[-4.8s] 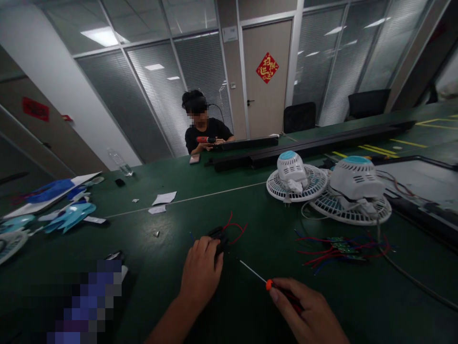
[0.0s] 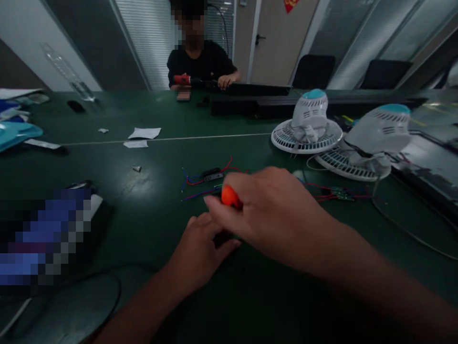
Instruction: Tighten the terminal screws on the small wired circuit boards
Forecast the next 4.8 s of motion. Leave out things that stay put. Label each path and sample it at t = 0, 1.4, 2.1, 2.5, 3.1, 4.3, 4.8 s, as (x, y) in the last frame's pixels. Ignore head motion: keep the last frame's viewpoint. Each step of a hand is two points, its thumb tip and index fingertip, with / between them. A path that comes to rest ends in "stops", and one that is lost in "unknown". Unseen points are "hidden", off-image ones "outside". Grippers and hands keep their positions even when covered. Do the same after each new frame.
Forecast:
orange and black screwdriver: (230, 198) (240, 193) (245, 197) (245, 200) (242, 203) (245, 198) (243, 198)
small wired circuit board: (228, 237) (242, 235) stops
right hand: (210, 199)/(237, 208) (219, 193)/(237, 202) (231, 203)/(235, 197) (231, 208)/(234, 203) (212, 213)/(241, 211) (232, 208)/(226, 199) (226, 201)/(232, 201)

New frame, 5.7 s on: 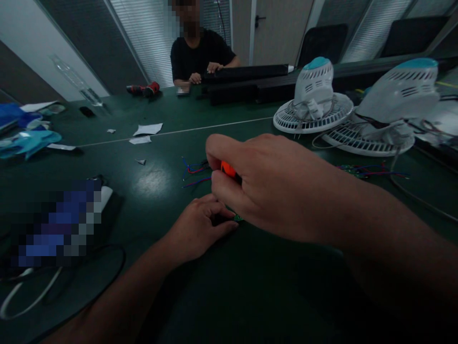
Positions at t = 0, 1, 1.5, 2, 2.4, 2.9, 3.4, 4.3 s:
right hand: (220, 174)/(219, 174) (223, 180)/(223, 170) (210, 175)/(224, 184) (215, 171)/(221, 172) (222, 177)/(217, 157) (190, 168)/(223, 179) (215, 169)/(215, 151) (205, 170)/(224, 171)

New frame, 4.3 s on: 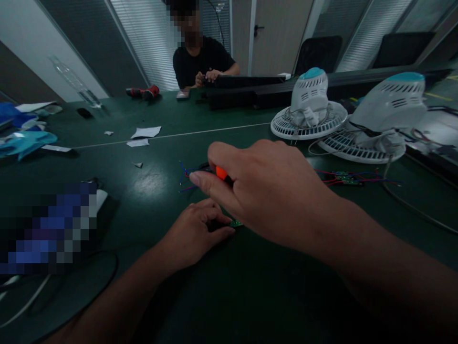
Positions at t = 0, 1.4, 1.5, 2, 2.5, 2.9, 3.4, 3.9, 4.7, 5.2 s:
orange and black screwdriver: (221, 174) (227, 176) (228, 177) (229, 177) (228, 176) (231, 174) (230, 174) (234, 173) (232, 178) hidden
right hand: (201, 177)/(220, 178) (214, 178)/(221, 181) (214, 182)/(219, 179) (217, 186)/(225, 183) (214, 177)/(224, 183) (220, 180)/(224, 178) (205, 180)/(230, 181) (220, 178)/(227, 178) (207, 177)/(234, 185) (228, 174)/(222, 176)

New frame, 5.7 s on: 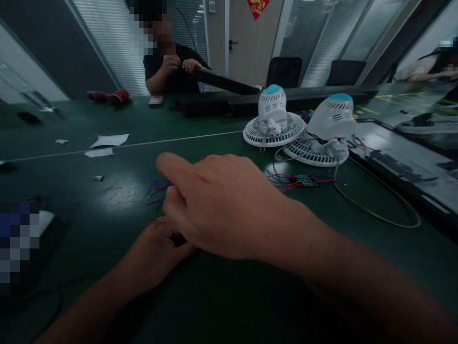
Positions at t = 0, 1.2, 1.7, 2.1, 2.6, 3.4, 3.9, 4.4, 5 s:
left hand: (202, 239)/(207, 234) (200, 240)/(202, 240) stops
right hand: (174, 188)/(166, 182) (173, 192)/(181, 188) (184, 191)/(183, 184) (153, 196)/(183, 199) (172, 194)/(171, 178) (157, 190)/(183, 199) (174, 197)/(175, 186) (153, 192)/(189, 200) (177, 196)/(178, 180)

